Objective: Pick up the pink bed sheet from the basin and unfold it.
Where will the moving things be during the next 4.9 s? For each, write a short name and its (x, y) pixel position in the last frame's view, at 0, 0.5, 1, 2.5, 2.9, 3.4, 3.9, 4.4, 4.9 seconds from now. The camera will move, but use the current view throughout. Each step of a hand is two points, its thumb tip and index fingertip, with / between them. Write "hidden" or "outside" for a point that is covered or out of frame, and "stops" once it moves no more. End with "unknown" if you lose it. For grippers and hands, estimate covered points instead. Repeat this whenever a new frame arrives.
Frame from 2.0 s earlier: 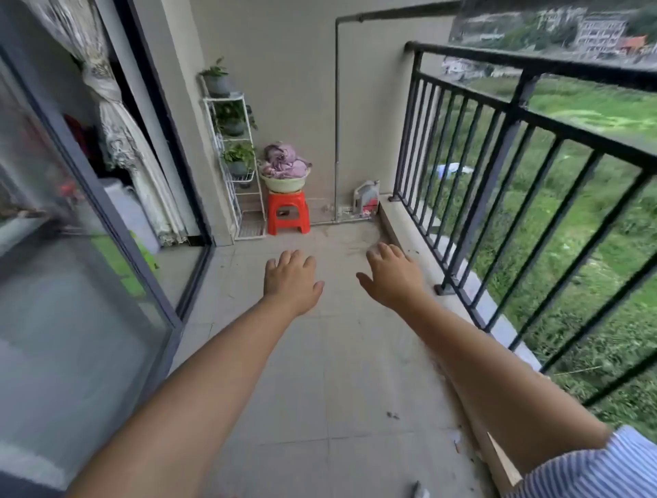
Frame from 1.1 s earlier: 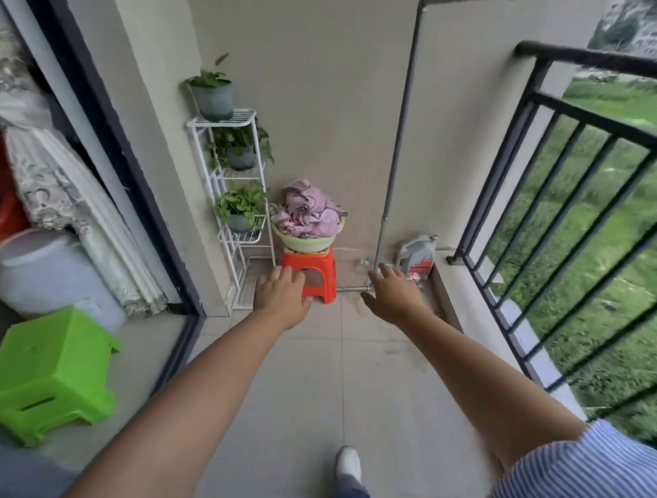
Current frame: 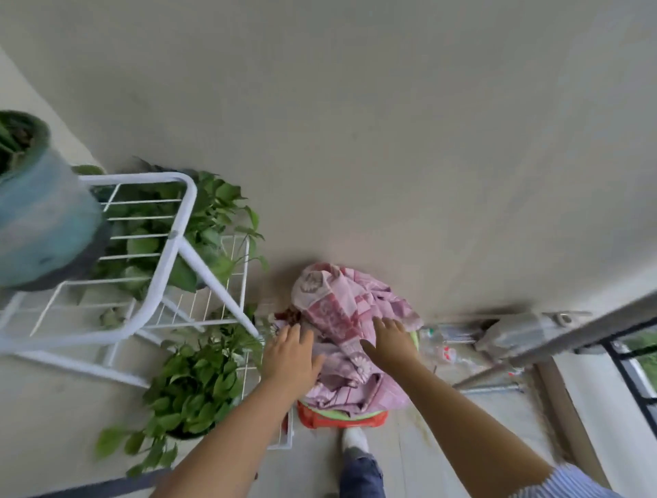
pink patterned bed sheet: (349, 329) (355, 333) (341, 348) (340, 351) (342, 347) (344, 329) (389, 301) hidden outside
left hand: (323, 349)/(309, 325) (345, 303)/(332, 283) (290, 367)/(288, 374) (317, 391)/(329, 386) (329, 443)/(318, 400) (314, 368)/(316, 366) (378, 159)/(388, 130) unknown
right hand: (362, 337)/(375, 315) (380, 387)/(374, 385) (381, 357)/(394, 347) (351, 493)/(345, 440) (367, 388)/(364, 384) (359, 400)/(373, 353) (467, 214)/(459, 227) unknown

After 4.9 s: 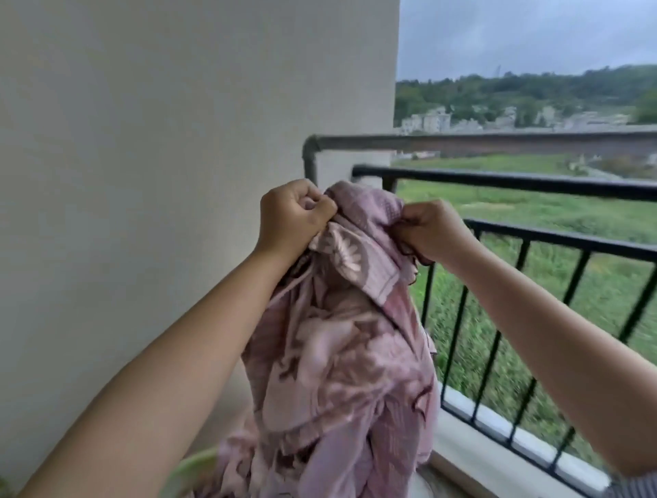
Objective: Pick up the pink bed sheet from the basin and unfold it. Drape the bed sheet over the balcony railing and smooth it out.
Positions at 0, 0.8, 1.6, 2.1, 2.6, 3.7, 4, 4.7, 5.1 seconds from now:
pink patterned bed sheet: (344, 354) outside (405, 469) (348, 443) (391, 433) (380, 410) (352, 316) (414, 135) (391, 205)
left hand: (327, 199)/(329, 204) (345, 424)/(343, 433) (428, 348)/(409, 355) (396, 350)/(383, 325) (324, 380)/(331, 377) (311, 352)/(308, 355) (274, 189)/(283, 183) (369, 73)/(350, 2) (386, 109)/(371, 124)
right hand: (392, 231)/(399, 238) (395, 434)/(390, 437) (524, 381)/(503, 360) (453, 328)/(446, 326) (581, 280)/(559, 279) (524, 263)/(495, 260) (541, 210)/(521, 212) (489, 16)/(506, 3) (449, 104)/(458, 124)

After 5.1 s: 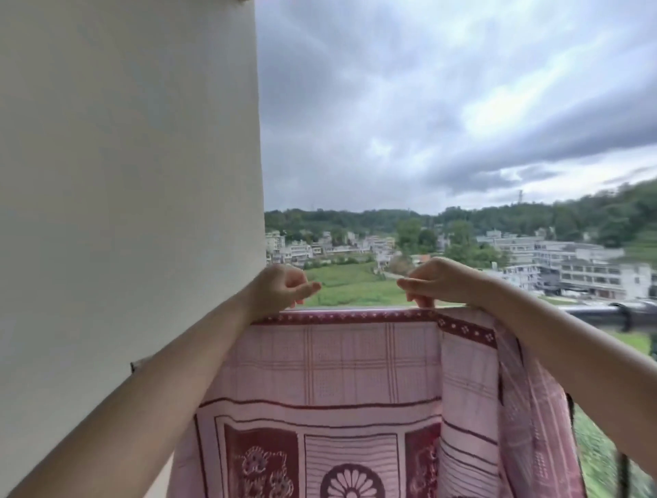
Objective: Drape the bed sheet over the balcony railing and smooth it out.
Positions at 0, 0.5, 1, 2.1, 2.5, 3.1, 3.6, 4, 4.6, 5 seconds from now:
pink patterned bed sheet: (364, 411) (354, 423) (377, 387) (360, 416) (411, 452) (511, 360) (610, 447) (615, 476) outside outside
left hand: (331, 291)/(309, 304) (292, 330)/(287, 325) (267, 237)/(265, 235) (433, 304)/(431, 300) (447, 312)/(436, 303) (497, 257)/(486, 262) outside/(646, 296) outside/(635, 305) (601, 221)/(586, 216) outside
right hand: (394, 284)/(411, 305) (497, 345)/(534, 367) (479, 247)/(495, 216) (511, 367)/(554, 364) outside (613, 234)/(608, 200) outside outside outside outside

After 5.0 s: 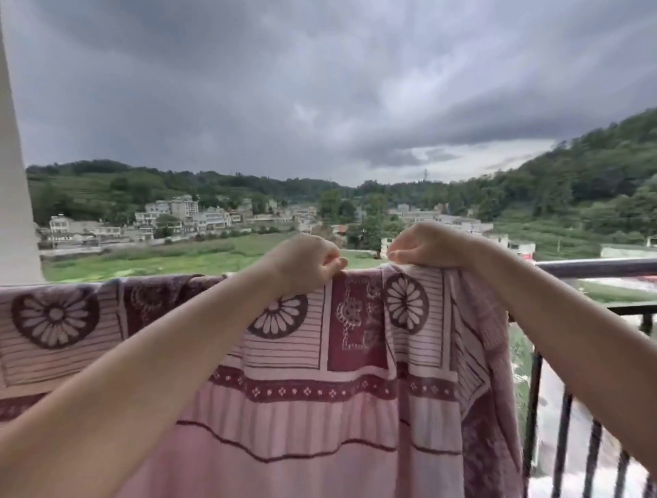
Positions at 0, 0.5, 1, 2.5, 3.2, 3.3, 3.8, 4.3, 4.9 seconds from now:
pink patterned bed sheet: (287, 390) (303, 388) (388, 330) (527, 340) (637, 357) (639, 350) outside outside outside
left hand: (347, 264)/(339, 269) (367, 281)/(365, 284) (361, 193)/(368, 187) (487, 224)/(477, 234) outside/(656, 250) outside outside/(655, 249) outside outside
right hand: (391, 258)/(386, 257) (453, 311)/(463, 337) (549, 154)/(548, 141) outside outside outside outside outside outside

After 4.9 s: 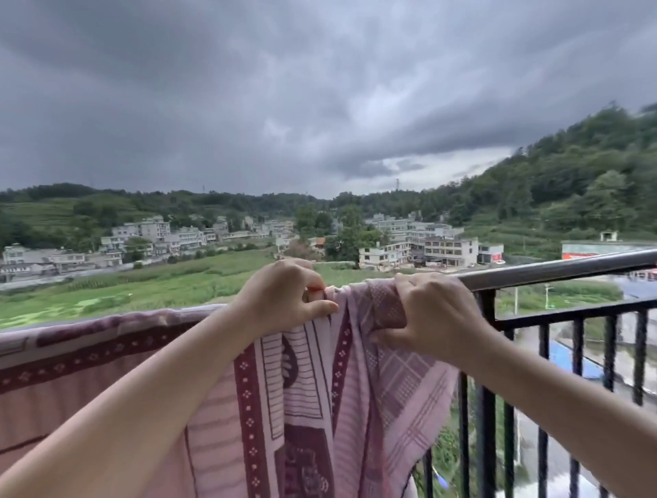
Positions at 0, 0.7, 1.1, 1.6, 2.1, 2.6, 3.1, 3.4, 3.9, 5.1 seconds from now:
pink patterned bed sheet: (257, 406) (346, 311) (360, 376) (390, 402) (449, 321) (522, 338) (654, 365) outside outside outside
left hand: (341, 304)/(327, 289) (327, 175)/(321, 171) (400, 261)/(375, 268) (407, 301)/(411, 298) (464, 206)/(457, 194) (540, 238)/(523, 246) (608, 249)/(576, 258) outside/(629, 298) (650, 293)/outside outside
right hand: (372, 335)/(403, 310) (426, 159)/(422, 161) (428, 253)/(420, 252) (502, 282)/(499, 276) (529, 196)/(522, 200) (564, 241)/(544, 241) (649, 259)/(637, 253) (644, 256)/(634, 256) (650, 243)/(636, 238) (648, 287)/(630, 275)

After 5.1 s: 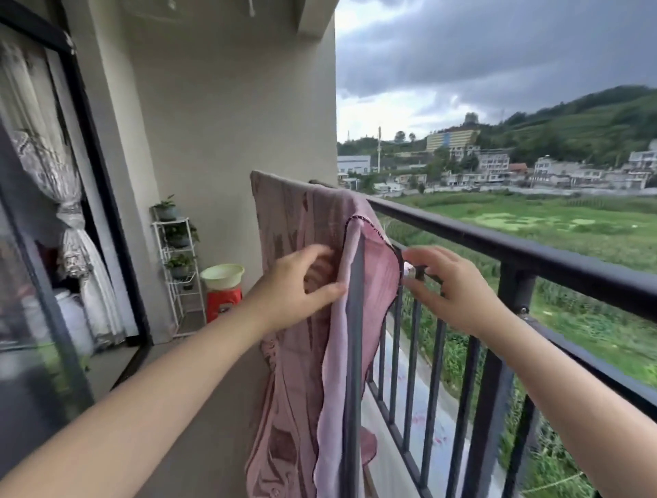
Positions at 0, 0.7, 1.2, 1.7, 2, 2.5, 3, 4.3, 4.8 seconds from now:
pink patterned bed sheet: (308, 344) (381, 279) (381, 279) (381, 279) (381, 279) (381, 279) (381, 279) (257, 181) (268, 190)
left hand: (353, 286)/(336, 251) (211, 313)/(215, 298) (160, 321)/(156, 309) (186, 257)/(182, 252) (190, 245)/(189, 240) (219, 225)/(219, 222) (243, 206)/(243, 206) (253, 163)/(249, 163) (266, 172)/(269, 173)
right hand: (400, 276)/(401, 248) (293, 306)/(295, 293) (210, 314)/(219, 298) (215, 259)/(221, 250) (208, 244)/(214, 238) (230, 224)/(235, 220) (250, 204)/(255, 199) (260, 155)/(262, 155) (258, 168)/(264, 171)

